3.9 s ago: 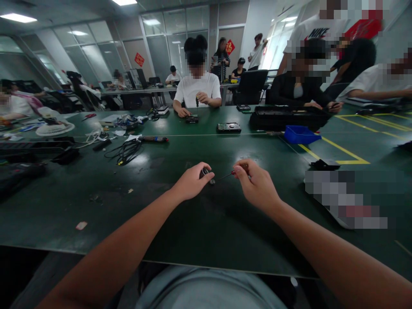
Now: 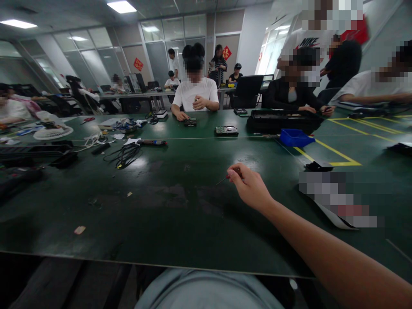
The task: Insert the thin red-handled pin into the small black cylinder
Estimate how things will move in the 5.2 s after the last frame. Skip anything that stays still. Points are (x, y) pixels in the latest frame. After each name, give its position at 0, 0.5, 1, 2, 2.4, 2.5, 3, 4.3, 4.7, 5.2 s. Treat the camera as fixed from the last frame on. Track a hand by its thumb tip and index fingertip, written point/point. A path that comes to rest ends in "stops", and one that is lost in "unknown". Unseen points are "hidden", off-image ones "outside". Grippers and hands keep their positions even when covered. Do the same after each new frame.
small black cylinder with silver rim: hidden hidden (40, 179) (212, 179) (209, 187) (208, 184) (207, 177) stops
right hand: (229, 171)/(228, 174) (229, 171)/(227, 174) (228, 172)/(226, 175) (231, 171)/(229, 175) (230, 171)/(228, 175) (231, 170)/(229, 175) (236, 168)/(232, 167) (232, 172)/(228, 176) stops

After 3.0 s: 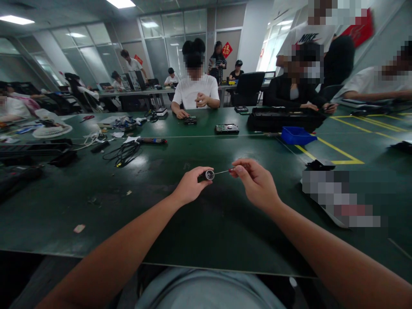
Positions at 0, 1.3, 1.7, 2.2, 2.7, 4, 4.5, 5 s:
right hand: (236, 167)/(232, 165) (233, 171)/(229, 175) (235, 170)/(228, 171) (234, 172)/(229, 172) (235, 170)/(232, 168) stops

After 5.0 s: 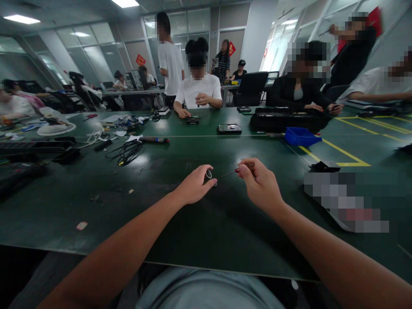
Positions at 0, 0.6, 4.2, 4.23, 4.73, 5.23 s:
small black cylinder with silver rim: (208, 175) hidden hidden hidden hidden (56, 169)
left hand: (215, 180)/(213, 170) (218, 188)/(216, 183) unknown

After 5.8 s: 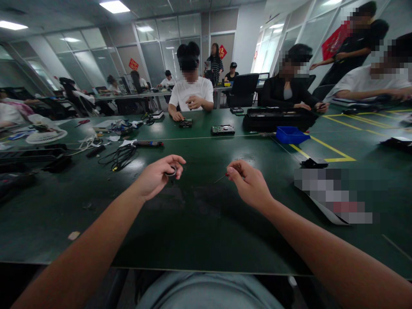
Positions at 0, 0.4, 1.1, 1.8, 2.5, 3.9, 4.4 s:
small black cylinder with silver rim: (171, 173) (211, 187) (202, 178) (203, 178) (204, 180) stops
left hand: (174, 172)/(184, 164) (214, 196)/(220, 180) (207, 183)/(209, 173) (209, 185)/(210, 173) (210, 186)/(211, 174) stops
right hand: (229, 169)/(227, 171) (230, 166)/(227, 167) (230, 167)/(227, 165) (226, 171)/(227, 171) (228, 175)/(222, 171) (236, 158)/(233, 166) (234, 163)/(230, 168)

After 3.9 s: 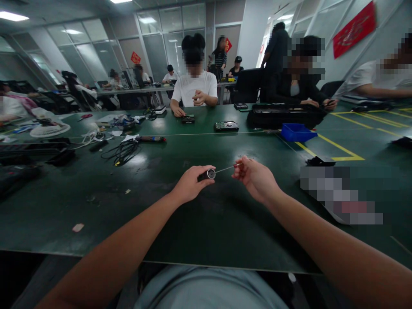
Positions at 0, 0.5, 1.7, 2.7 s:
left hand: (212, 181)/(215, 169) (213, 183)/(216, 172) (208, 174)/(209, 164) (218, 184)/(215, 180)
right hand: (241, 154)/(238, 162) (239, 159)/(235, 165) (232, 166)/(230, 168) (233, 166)/(231, 168)

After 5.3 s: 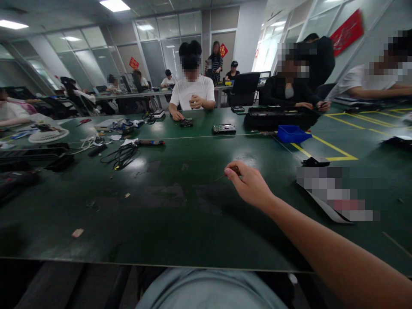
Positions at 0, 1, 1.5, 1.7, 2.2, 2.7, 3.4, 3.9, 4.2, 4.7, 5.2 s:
small black cylinder with silver rim: hidden (175, 172) (217, 188) (208, 185) (205, 177) stops
thin red-handled pin: (226, 175) (228, 174) (230, 169) (230, 164) (229, 168) (228, 170) (227, 173) (227, 175) (227, 175) (226, 170) (229, 170)
right hand: (227, 170)/(225, 172) (228, 169)/(226, 172) (230, 165)/(228, 166) (232, 165)/(229, 163) (235, 164)/(231, 163) (232, 165)/(229, 165) (230, 168)/(224, 170) (231, 169)/(227, 172) (230, 168)/(229, 176) (232, 163)/(226, 168) (236, 157)/(231, 165)

